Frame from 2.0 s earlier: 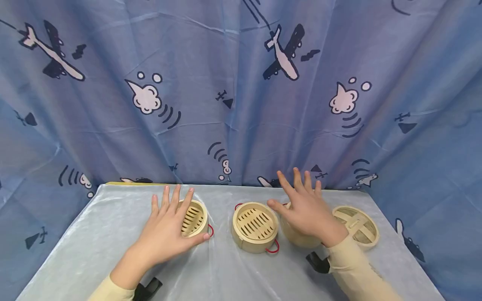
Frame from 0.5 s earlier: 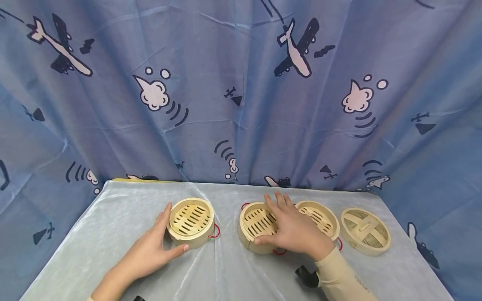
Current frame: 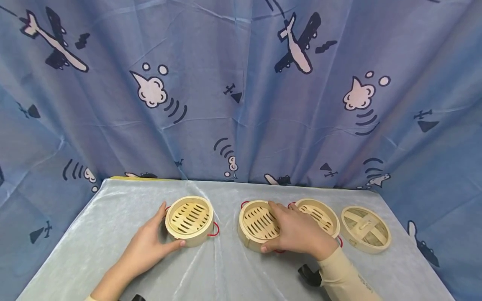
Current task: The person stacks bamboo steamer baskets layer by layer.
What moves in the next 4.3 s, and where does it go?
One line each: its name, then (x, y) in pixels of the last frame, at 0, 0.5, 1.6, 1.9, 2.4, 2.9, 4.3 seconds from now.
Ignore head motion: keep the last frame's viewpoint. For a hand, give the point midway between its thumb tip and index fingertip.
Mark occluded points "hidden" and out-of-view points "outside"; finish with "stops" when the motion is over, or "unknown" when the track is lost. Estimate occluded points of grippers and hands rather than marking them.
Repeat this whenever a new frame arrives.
round bamboo steamer basket: (261, 224) (260, 224) (253, 219) (250, 216) (241, 210) (230, 208) (202, 206)
right hand: (271, 222) (271, 223) (266, 217) (264, 212) (253, 209) (244, 206) (217, 202)

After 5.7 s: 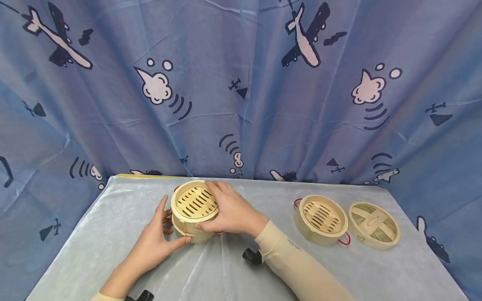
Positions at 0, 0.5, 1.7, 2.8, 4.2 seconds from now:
right hand: (210, 201) (206, 203) (228, 199) (272, 198) (311, 203)

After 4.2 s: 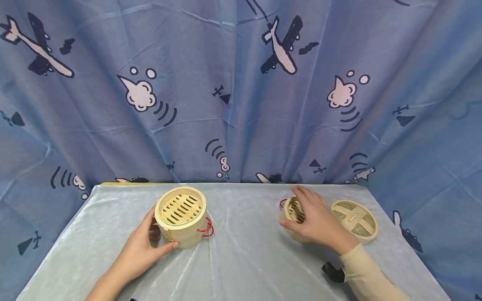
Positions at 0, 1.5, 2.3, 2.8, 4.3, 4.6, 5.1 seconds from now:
round bamboo steamer basket: (305, 218) (304, 219) (303, 218) (299, 214) (276, 208) (269, 208) (260, 207)
right hand: (295, 202) (317, 210) (316, 209) (314, 205) (287, 201) (281, 201) (271, 200)

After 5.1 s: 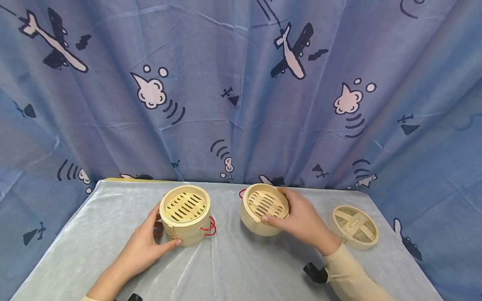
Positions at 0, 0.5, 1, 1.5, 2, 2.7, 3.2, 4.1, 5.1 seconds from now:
round bamboo steamer basket: (265, 208) (254, 205) (244, 202) (233, 200) (225, 200) (216, 197) (209, 196) (195, 196) (184, 197)
right hand: (275, 202) (266, 199) (256, 198) (245, 196) (237, 196) (228, 191) (221, 190) (207, 189) (196, 190)

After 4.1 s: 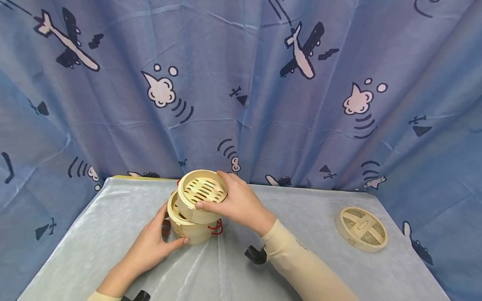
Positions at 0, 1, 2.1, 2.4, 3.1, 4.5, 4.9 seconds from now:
round bamboo steamer basket: (203, 195) (191, 196) stops
right hand: (215, 188) (204, 189) (207, 186) (213, 183) (237, 179) (272, 189) (285, 195)

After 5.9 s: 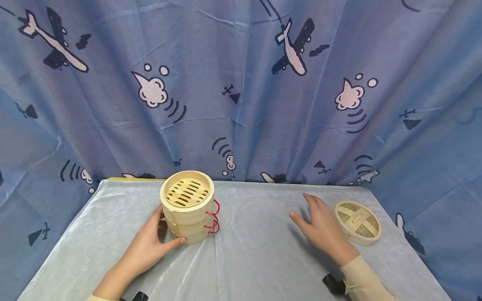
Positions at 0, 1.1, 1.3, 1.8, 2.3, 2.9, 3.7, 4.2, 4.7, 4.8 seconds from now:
bamboo steamer lid: (357, 222) (357, 222) (357, 222) (357, 222) (356, 222) (355, 221) (349, 218) (337, 214) (329, 205) (325, 205)
right hand: (305, 202) (343, 212) (350, 213) (359, 217) (359, 220) (359, 220) (357, 215) (344, 212) (335, 205) (332, 205)

